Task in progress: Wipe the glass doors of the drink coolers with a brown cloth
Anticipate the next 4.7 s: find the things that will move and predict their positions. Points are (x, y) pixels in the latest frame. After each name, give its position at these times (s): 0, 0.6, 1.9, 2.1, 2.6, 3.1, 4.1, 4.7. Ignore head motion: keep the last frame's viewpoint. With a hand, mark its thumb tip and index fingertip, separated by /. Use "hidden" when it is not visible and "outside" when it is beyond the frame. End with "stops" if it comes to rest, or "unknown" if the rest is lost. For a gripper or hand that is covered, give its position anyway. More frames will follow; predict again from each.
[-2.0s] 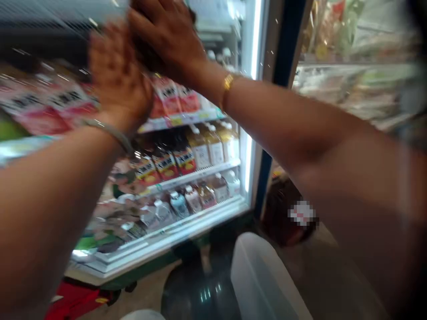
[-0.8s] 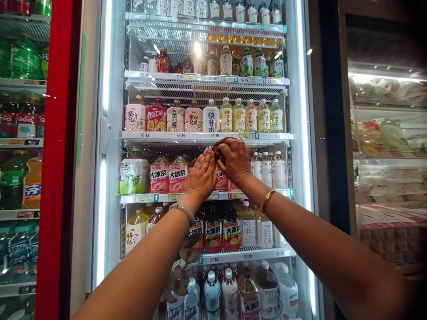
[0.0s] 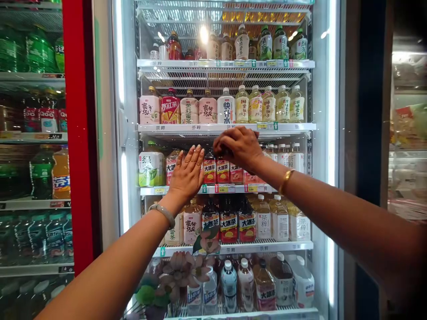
brown cloth: (228, 145) (201, 145) (173, 152) (159, 154) (175, 171) (209, 189) (248, 200) (290, 204)
left hand: (202, 172)/(204, 150) (185, 169)/(182, 148) (150, 176)/(145, 154) (143, 176)/(136, 155) (159, 195)/(153, 172) (194, 201)/(187, 179) (234, 217)/(229, 197) (253, 220)/(250, 199)
right hand: (220, 155)/(218, 148) (195, 151)/(195, 144) (165, 160)/(161, 156) (145, 161)/(143, 158) (166, 181)/(164, 177) (202, 192)/(197, 187) (245, 211)/(239, 206) (280, 207)/(279, 200)

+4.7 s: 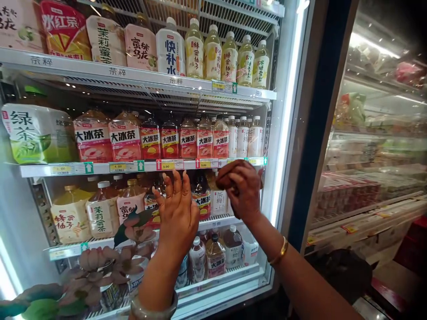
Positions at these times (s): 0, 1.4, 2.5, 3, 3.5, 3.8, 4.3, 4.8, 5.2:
brown cloth: (236, 178) (235, 206) (214, 204) (212, 212) (181, 214) (191, 223) (181, 225) (167, 229) (160, 232)
left hand: (192, 200)/(185, 174) (223, 219)/(218, 195) (208, 242)/(207, 212) (210, 223)/(214, 203) (182, 222)/(182, 209) (194, 234)/(197, 220) (182, 237)/(187, 225) (163, 241)/(168, 229) (153, 243)/(160, 233)
right hand: (226, 183)/(224, 174) (231, 215)/(228, 206) (216, 219)/(213, 204) (232, 213)/(222, 197) (208, 215)/(205, 198) (207, 215)/(204, 198) (197, 218)/(196, 200) (182, 229)/(176, 211) (175, 234)/(167, 216)

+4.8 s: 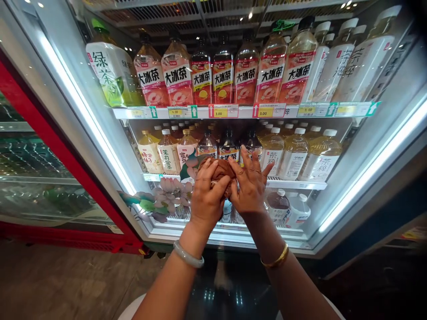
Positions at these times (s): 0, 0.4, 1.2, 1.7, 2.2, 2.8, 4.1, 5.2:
brown cloth: (220, 173) (215, 175) (189, 169) (208, 177) (197, 179) (217, 182) (248, 160) (304, 163)
left hand: (216, 182)/(223, 173) (209, 183)/(215, 174) (192, 175)/(192, 161) (206, 182)/(210, 174) (198, 180)/(195, 173) (216, 190)/(220, 185) (248, 187)/(228, 147) (264, 187)/(243, 149)
right hand: (234, 177)/(230, 158) (227, 180)/(220, 161) (228, 180)/(220, 162) (229, 179)/(222, 162) (230, 181)/(221, 162) (231, 179)/(222, 162) (246, 170)/(243, 154) (310, 174)/(307, 156)

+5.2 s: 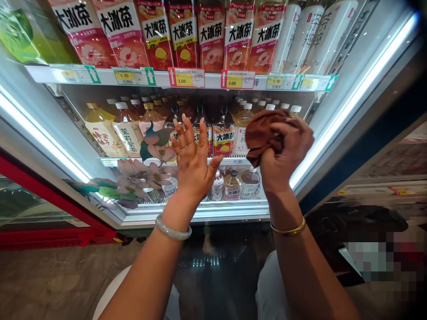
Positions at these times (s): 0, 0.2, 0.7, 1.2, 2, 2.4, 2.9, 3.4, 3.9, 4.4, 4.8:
brown cloth: (266, 135) (239, 139) (262, 137) (283, 135) (287, 146) (271, 156) (265, 160) (273, 152) (263, 157) (259, 156) (292, 150)
left hand: (227, 161)/(206, 122) (240, 164)/(220, 125) (261, 166)/(239, 126) (276, 170)/(247, 128) (269, 165)/(246, 131) (265, 166)/(249, 131) (265, 168)/(250, 134) (261, 169)/(248, 135) (254, 168)/(239, 134) (250, 172)/(234, 138) (244, 174)/(230, 143)
right hand: (271, 146)/(267, 127) (243, 155)/(236, 141) (269, 151)/(268, 135) (288, 148)/(281, 133) (296, 153)/(294, 144) (275, 160)/(270, 156) (272, 166)/(266, 159) (279, 160)/(274, 152) (271, 162)/(269, 142) (266, 163)/(265, 146) (289, 158)/(292, 138)

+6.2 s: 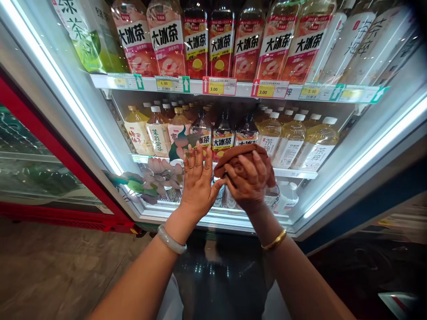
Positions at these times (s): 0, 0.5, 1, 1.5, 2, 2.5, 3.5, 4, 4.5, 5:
brown cloth: (242, 164) (256, 135) (258, 135) (250, 133) (236, 108) (221, 97) (237, 108) (248, 109) (226, 101) (179, 112)
left hand: (224, 181)/(209, 150) (231, 143)/(211, 105) (231, 141)/(215, 105) (222, 137)/(205, 101) (205, 131)/(182, 91) (193, 128)/(170, 89) (206, 132)/(191, 93) (211, 132)/(199, 92) (198, 124)/(183, 79) (149, 118)/(132, 79)
right hand: (232, 173)/(229, 165) (245, 149)/(241, 140) (247, 145)/(240, 143) (237, 142)/(231, 143) (223, 116)/(216, 115) (208, 107)/(200, 107) (221, 121)/(213, 121) (229, 121)/(223, 119) (204, 120)/(201, 116) (158, 125)/(155, 122)

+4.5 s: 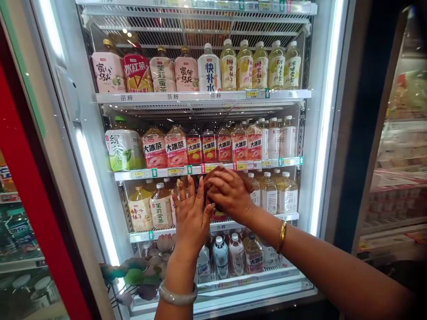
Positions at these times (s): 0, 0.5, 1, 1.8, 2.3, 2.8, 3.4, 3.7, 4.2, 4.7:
brown cloth: (225, 185) (196, 195) (178, 198) (157, 184) (168, 187) (208, 189) (229, 173) (231, 182) (247, 179) (263, 178)
left hand: (210, 203)/(201, 180) (176, 205)/(167, 182) (154, 211)/(144, 185) (135, 212)/(117, 186) (140, 212)/(116, 184) (175, 207)/(152, 179) (211, 204)/(193, 178) (224, 203)/(208, 178) (239, 203)/(226, 178) (249, 204)/(236, 178)
right hand: (214, 198)/(211, 196) (182, 207)/(179, 205) (158, 214)/(156, 211) (134, 198)/(127, 194) (147, 202)/(140, 200) (192, 203)/(188, 202) (217, 181)/(217, 179) (220, 192)/(217, 193) (236, 191)/(234, 191) (252, 187)/(251, 186)

